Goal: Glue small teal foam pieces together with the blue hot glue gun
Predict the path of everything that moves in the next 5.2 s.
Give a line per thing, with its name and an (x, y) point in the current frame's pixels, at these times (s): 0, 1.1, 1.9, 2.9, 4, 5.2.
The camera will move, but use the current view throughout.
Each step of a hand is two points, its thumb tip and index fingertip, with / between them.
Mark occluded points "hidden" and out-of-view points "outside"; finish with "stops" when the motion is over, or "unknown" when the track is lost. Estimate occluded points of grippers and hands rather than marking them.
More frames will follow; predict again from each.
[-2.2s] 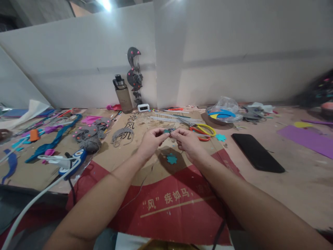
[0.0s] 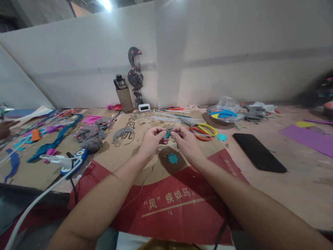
small teal foam flower piece: (168, 133) (169, 134) (170, 133) (171, 136) (163, 132) (158, 124)
gray yarn strand: (145, 181) (145, 181) (145, 181) (144, 183) (145, 182) (158, 178)
left hand: (169, 131)/(165, 132) (171, 131)/(168, 133) (172, 133)/(170, 135) (154, 127)/(152, 132) (165, 128)/(163, 130) (157, 122)/(158, 121)
right hand: (171, 132)/(172, 133) (172, 134)/(173, 137) (172, 134)/(172, 135) (173, 134)/(179, 136) (168, 137)/(169, 135) unknown

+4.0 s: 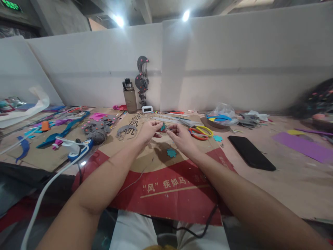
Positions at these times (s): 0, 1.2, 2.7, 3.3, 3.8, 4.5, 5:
small teal foam flower piece: (163, 127) (160, 120) (156, 116) (156, 117) (155, 116) (155, 118) (156, 119)
gray yarn strand: (144, 170) (157, 168) stops
left hand: (165, 123)/(164, 126) (159, 118)/(159, 117) (157, 116)/(156, 116) stops

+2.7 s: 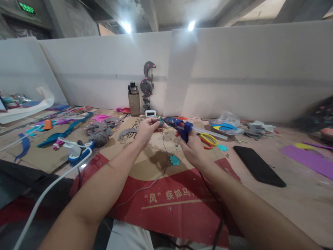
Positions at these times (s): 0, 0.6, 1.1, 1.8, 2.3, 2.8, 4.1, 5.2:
small teal foam flower piece: (161, 122) (161, 122) (160, 121) (160, 123) (161, 124) (162, 124) (167, 125) (171, 130)
left hand: (163, 121)/(161, 121) (162, 121)/(160, 121) (162, 121)/(159, 121) (161, 122)/(160, 122) (163, 122)/(161, 122) (162, 122)/(161, 122) (166, 127)/(168, 125) (172, 128)/(170, 128)
right hand: (179, 136)/(177, 132) (179, 137)/(177, 133) (180, 137)/(179, 133) (181, 137)/(181, 134) (180, 138)/(179, 133) (181, 138)/(179, 133) (167, 131)/(172, 124) (174, 128)/(176, 130)

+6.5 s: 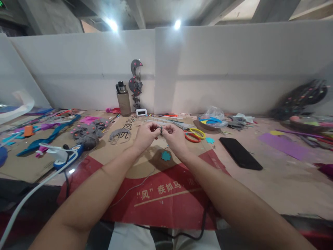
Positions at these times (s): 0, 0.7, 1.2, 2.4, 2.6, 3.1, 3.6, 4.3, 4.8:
small teal foam flower piece: (161, 130) (162, 130) (160, 131) (146, 120) stops
blue hot glue gun: hidden hidden hidden (171, 135) (173, 124) (166, 120) (163, 121) stops
gray yarn strand: (151, 172) (151, 173) (151, 173) (137, 173) stops
left hand: (161, 129)/(160, 130) (163, 129)/(161, 130) (160, 129)/(158, 130) (146, 118)/(144, 120) (149, 119)/(147, 120) (146, 120)/(144, 122) stops
right hand: (162, 129)/(163, 132) (163, 130)/(165, 132) (161, 130)/(163, 132) (174, 142)/(177, 143) (173, 134)/(173, 133) (164, 130)/(163, 126) stops

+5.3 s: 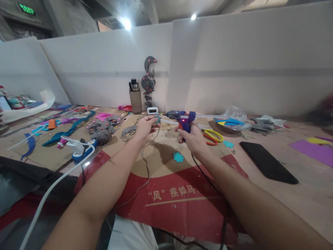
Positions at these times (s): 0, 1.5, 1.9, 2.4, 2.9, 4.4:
small teal foam flower piece: (158, 119) (175, 128) (174, 128) (175, 129) (169, 126) (168, 122)
left hand: (159, 119)/(156, 119) (177, 127)/(174, 126) (174, 125)/(172, 126) (176, 127)/(173, 129) (169, 124)/(168, 126) (168, 120)/(166, 122)

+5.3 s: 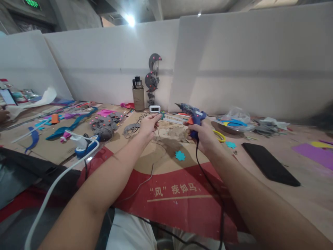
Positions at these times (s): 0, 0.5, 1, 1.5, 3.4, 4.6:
small teal foam flower piece: (162, 115) (161, 116) (163, 117) (163, 117) (162, 116) (176, 123)
blue hot glue gun: (193, 115) (188, 117) (182, 118) (183, 118) (191, 118) (185, 134)
left hand: (164, 114)/(160, 116) (163, 114)/(160, 117) (165, 114)/(161, 118) (166, 115)/(162, 118) (164, 116)/(160, 118) (176, 123)/(175, 123)

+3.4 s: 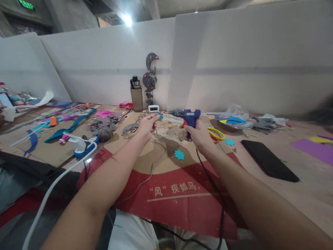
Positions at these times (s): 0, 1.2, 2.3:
small teal foam flower piece: (160, 116) (174, 123) (179, 127)
blue hot glue gun: (189, 117) (183, 133) (183, 133)
left hand: (162, 115)/(159, 117) (174, 122)/(173, 122) (179, 126)/(179, 124)
right hand: (184, 127)/(185, 124) (176, 123)/(176, 122) (181, 125)/(181, 126)

